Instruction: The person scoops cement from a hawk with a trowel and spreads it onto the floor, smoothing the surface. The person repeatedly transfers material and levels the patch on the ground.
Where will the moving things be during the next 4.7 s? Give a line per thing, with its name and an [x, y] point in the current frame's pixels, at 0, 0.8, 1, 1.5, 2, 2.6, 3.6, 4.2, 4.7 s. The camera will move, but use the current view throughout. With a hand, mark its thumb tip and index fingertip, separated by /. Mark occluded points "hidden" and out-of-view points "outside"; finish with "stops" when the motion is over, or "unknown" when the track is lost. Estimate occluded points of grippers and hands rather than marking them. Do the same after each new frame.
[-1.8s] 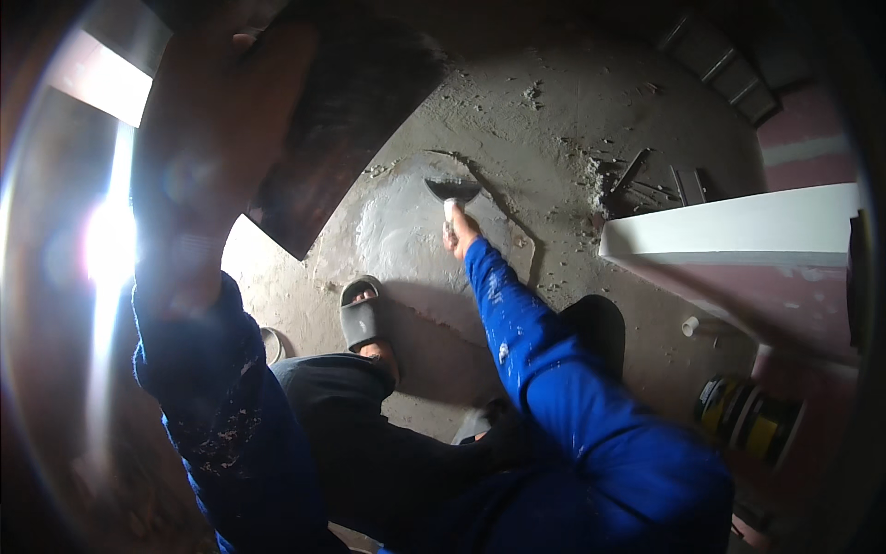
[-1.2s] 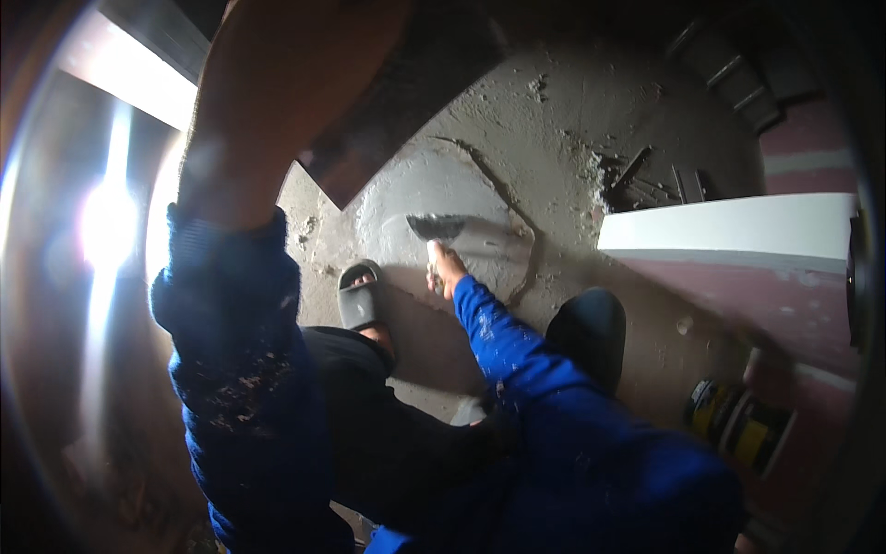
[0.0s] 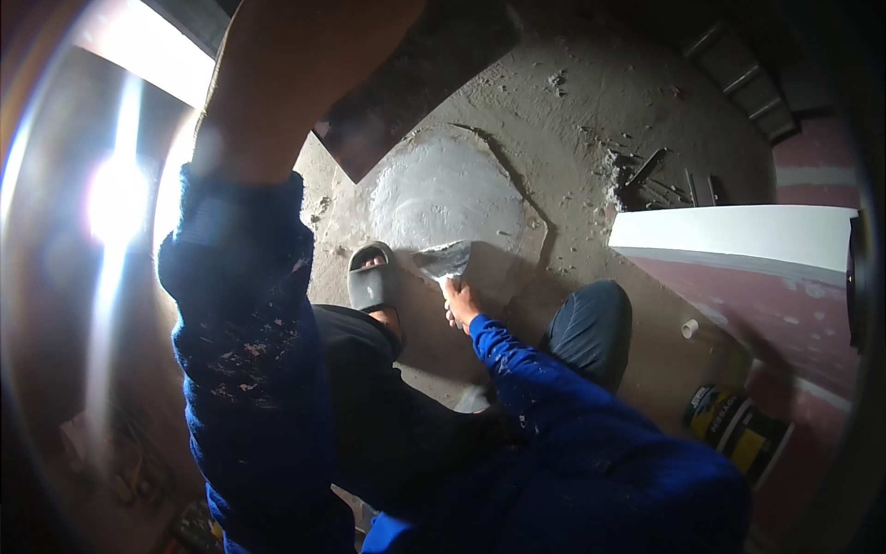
metal putty knife with handle: [446, 267] [408, 210] [430, 245] [418, 222] [410, 191] [461, 221] [511, 237] [503, 250] [469, 257]
dark rectangular metal plastering plate: [408, 83] [404, 99] [370, 96] [358, 101] [388, 104] [458, 87] [448, 86] [479, 105] [483, 125]
left hand: outside outside outside outside [361, 27]/outside outside outside [491, 2]/outside [494, 13]/outside
right hand: [443, 271]/[444, 279] [406, 220]/[413, 235] [426, 248]/[438, 255] [412, 222]/[416, 242] [406, 197]/[408, 222] [459, 225]/[443, 250] [512, 242]/[493, 252] [503, 250]/[500, 275] [480, 267]/[492, 264]

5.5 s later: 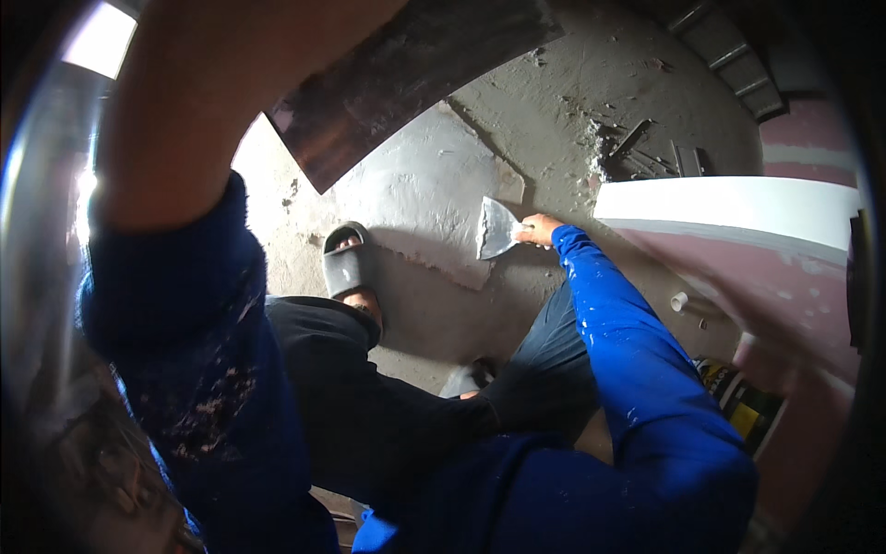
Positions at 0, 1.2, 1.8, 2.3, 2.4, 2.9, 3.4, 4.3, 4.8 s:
metal putty knife with handle: [503, 230] [455, 219] [429, 208] [421, 210] [433, 212] [429, 210] [404, 215] [381, 212] [373, 207]
dark rectangular metal plastering plate: [401, 76] [364, 106] [293, 141] [269, 130] [258, 145] [262, 139] [248, 138] [237, 140] [231, 164]
left hand: outside outside [279, 18]/outside [236, 38]/[217, 23] [233, 30]/[214, 16] [193, 109]/[181, 63] [198, 214]/[177, 158] [187, 215]/[162, 160] [183, 207]/[155, 154]
right hand: [509, 238]/[521, 236] [464, 227]/[474, 215] [438, 215]/[451, 204] [431, 215]/[443, 208] [443, 215]/[455, 209] [442, 214]/[454, 206] [415, 215]/[425, 207] [392, 214]/[402, 207] [383, 201]/[394, 197]

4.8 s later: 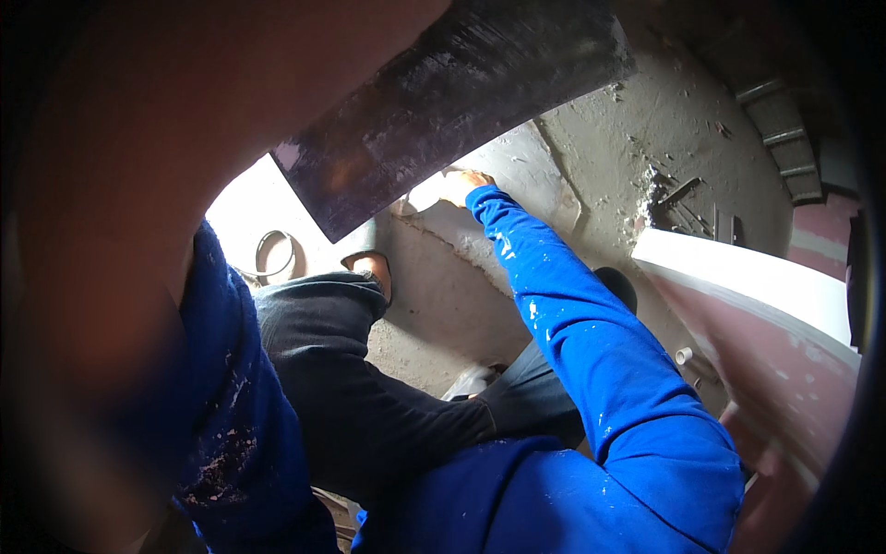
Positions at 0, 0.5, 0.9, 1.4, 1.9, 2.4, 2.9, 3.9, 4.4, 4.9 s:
metal putty knife with handle: [429, 191] [481, 158] [544, 122] [693, 205] [671, 216] [681, 218] [709, 246] [680, 235] [661, 240] [665, 218]
dark rectangular metal plastering plate: [450, 108] [396, 107] outside [637, 155] [667, 167] [669, 155] [676, 174] [659, 174] [645, 179] [604, 176]
left hand: [359, 128]/[333, 48] [335, 71]/outside outside [631, 129]/[644, 140] [669, 143]/[669, 147] [662, 129]/[666, 132] [673, 150]/[676, 156] [664, 154]/[651, 149] [644, 179]/[645, 177] [599, 166]/[601, 163]
right hand: [442, 188]/[452, 187] [418, 157]/[432, 155] [562, 154]/[551, 163] [663, 227]/[681, 222] [657, 234]/[681, 218] [661, 238]/[678, 237] [703, 252]/[673, 249] [683, 253]/[658, 254] [653, 262]/[651, 255] [669, 230]/[657, 229]

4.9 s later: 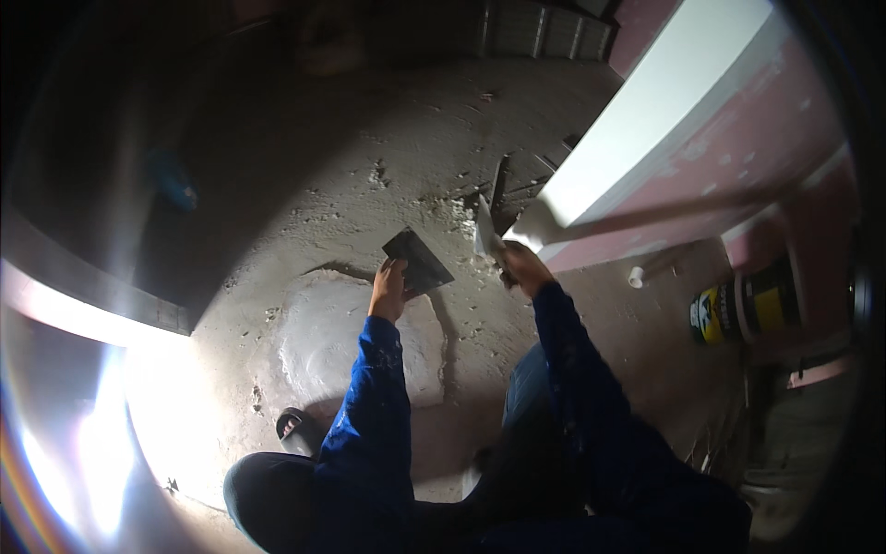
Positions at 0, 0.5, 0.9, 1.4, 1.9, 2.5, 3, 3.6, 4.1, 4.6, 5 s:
metal putty knife with handle: [487, 235] [433, 252] [431, 258] [415, 281] [436, 263] [421, 263] [434, 255] [443, 261] [435, 258] [491, 241] [409, 297]
dark rectangular metal plastering plate: [417, 262] [408, 230] [423, 225] [413, 229] [418, 252] [406, 252] [418, 258] [416, 263] [424, 268] [412, 276] [394, 267]
left hand: [404, 261]/[407, 255] [405, 227]/[416, 212] [402, 216]/[423, 204] [405, 224]/[425, 211] [412, 241]/[420, 227] [413, 253]/[415, 213] [429, 255]/[429, 216] [429, 265]/[426, 228] [428, 272]/[436, 239] [401, 264]/[403, 249] [396, 254]/[420, 254]
right hand: [496, 243]/[493, 247] [447, 296]/[448, 274] [437, 313]/[435, 283] [429, 316]/[429, 285] [437, 297]/[438, 276] [436, 293]/[423, 274] [447, 288]/[437, 268] [444, 291]/[452, 255] [421, 331]/[429, 282] [496, 262]/[489, 244] [433, 336]/[431, 309]

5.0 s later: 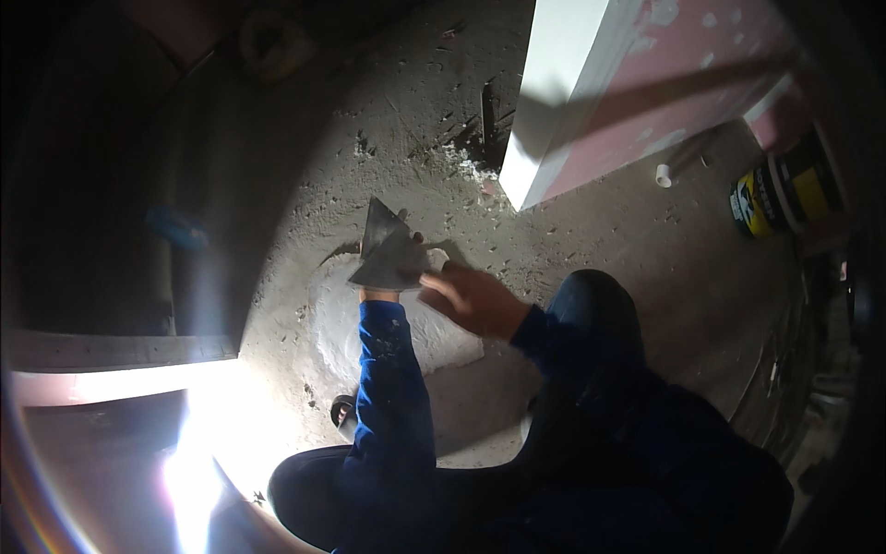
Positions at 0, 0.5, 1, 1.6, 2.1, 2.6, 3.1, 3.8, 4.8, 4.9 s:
metal putty knife with handle: [395, 267] [405, 241] [441, 197] [411, 219] [408, 225] [409, 230] [421, 214] [379, 281] [378, 271] [382, 260]
dark rectangular metal plastering plate: [388, 237] [397, 242] [397, 245] [401, 259] [395, 263] [397, 267] [390, 246] [378, 226] stops
left hand: [385, 224]/[410, 216] [397, 229]/[417, 225] [372, 220]/[403, 196] [386, 247]/[387, 226] [391, 257]/[384, 234] [384, 257]/[385, 240] [361, 218]/[395, 205] [385, 235]/[365, 205] [356, 220]/[386, 208] [351, 220]/[383, 207]
right hand: [429, 301]/[422, 272] [434, 269]/[433, 246] [465, 226]/[457, 210] [438, 251]/[429, 221] [433, 258]/[424, 228] [431, 258]/[422, 230] [447, 249]/[442, 223] [412, 309]/[394, 281] [410, 303]/[404, 277] [413, 293]/[412, 266]

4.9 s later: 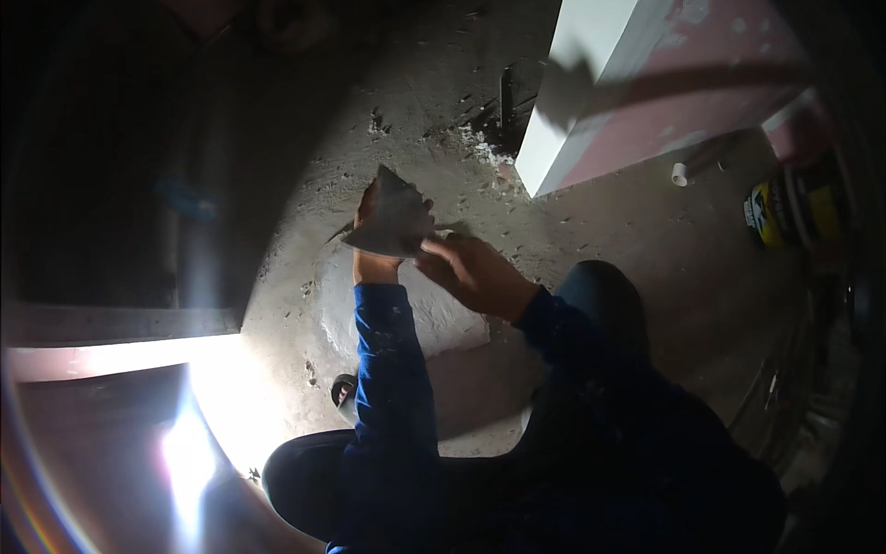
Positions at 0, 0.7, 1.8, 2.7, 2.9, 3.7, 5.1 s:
metal putty knife with handle: [395, 231] [422, 212] [533, 173] [551, 177] [533, 185] [468, 217] [406, 277]
dark rectangular metal plastering plate: [397, 197] [409, 205] [434, 197] [511, 179] [519, 188] [453, 194] [342, 177]
left hand: [364, 190]/[397, 179] [375, 179]/[401, 155] [409, 168]/[432, 169] [502, 139]/[481, 140] [515, 151]/[486, 143] [451, 203]/[451, 184] [300, 167]/[325, 132]
right hand: [425, 266]/[424, 240] [432, 252]/[425, 227] [544, 149]/[513, 191] [522, 170]/[498, 180] [525, 149]/[494, 159] [471, 199]/[469, 212] [410, 291]/[406, 269]

